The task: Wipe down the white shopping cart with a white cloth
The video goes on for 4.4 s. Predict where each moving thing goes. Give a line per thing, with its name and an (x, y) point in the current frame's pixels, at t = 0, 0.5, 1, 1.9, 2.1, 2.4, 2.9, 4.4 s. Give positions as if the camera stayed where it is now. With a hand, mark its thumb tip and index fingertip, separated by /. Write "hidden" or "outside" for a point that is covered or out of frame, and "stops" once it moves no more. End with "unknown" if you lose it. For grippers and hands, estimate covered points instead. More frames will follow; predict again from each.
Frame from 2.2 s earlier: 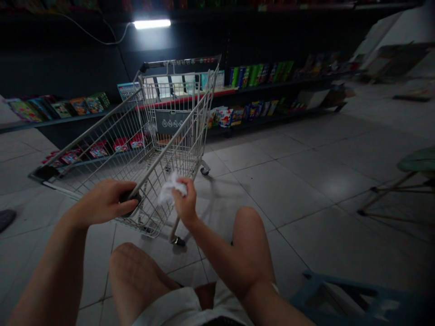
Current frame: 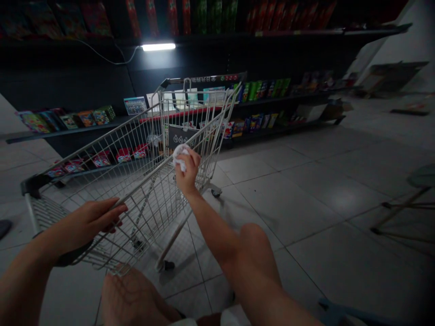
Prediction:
white cloth: (181, 156) (154, 180) (127, 228) (119, 259) (120, 244) (122, 222) (131, 175) (176, 183)
left hand: (125, 209)/(119, 221) (120, 201)/(121, 209) (115, 198)/(118, 207) (128, 183)/(127, 193) (127, 180)/(128, 192) (124, 176)/(130, 189) (110, 165)/(136, 176) (136, 186)/(132, 193)
right hand: (178, 162)/(174, 158) (152, 192)/(148, 188) (122, 240)/(116, 237) (115, 268)/(116, 272) unknown

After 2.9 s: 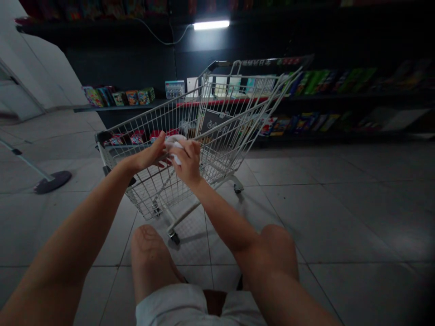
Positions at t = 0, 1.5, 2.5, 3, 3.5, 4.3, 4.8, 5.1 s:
white cloth: (175, 147) (208, 165) (220, 168) (226, 169) (191, 182) (244, 111) (235, 124) (271, 109)
left hand: (164, 132)/(178, 149) (180, 156)/(174, 163) (184, 158)/(176, 163) (207, 184)/(226, 170) unknown
right hand: (172, 160)/(167, 156) (204, 171)/(203, 165) unknown

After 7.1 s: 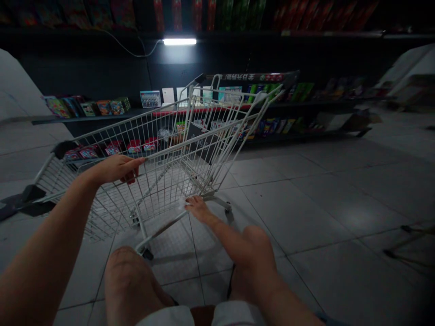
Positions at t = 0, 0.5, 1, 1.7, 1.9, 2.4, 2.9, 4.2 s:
white wire shopping cart: (166, 157) (159, 157) (159, 159) (161, 154) (160, 154) (150, 162) hidden (139, 171)
white cloth: (186, 204) (224, 109) (203, 196) (215, 162) (204, 186) (234, 119) (212, 135) (215, 126)
left hand: (146, 160)/(137, 177) (147, 160)/(137, 176) (149, 161)/(139, 177) (152, 159)/(141, 175) (151, 159)/(141, 175) (138, 163)/(130, 179) unknown
right hand: (183, 201)/(183, 193) (237, 127)/(237, 106) (206, 198)/(199, 191) (213, 165)/(214, 166) (202, 185)/(204, 185) (239, 114)/(242, 112) (216, 137)/(215, 137) (216, 136)/(212, 135)

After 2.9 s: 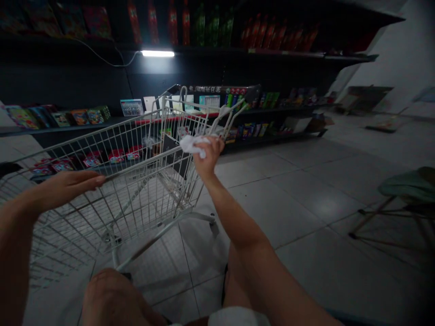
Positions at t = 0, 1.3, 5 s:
white wire shopping cart: hidden (118, 187) (110, 182)
white cloth: (193, 145) (194, 137) (235, 152)
right hand: (197, 147)/(197, 147) (196, 147)/(192, 145) (243, 148)/(251, 131)

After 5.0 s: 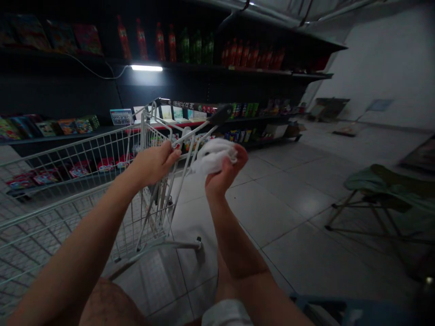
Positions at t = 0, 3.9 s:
white wire shopping cart: (109, 186) (97, 196)
white cloth: (214, 156) (131, 182)
left hand: (177, 154)/(170, 157) (80, 191)/(76, 185)
right hand: (219, 153)/(225, 139) (132, 170)/(131, 155)

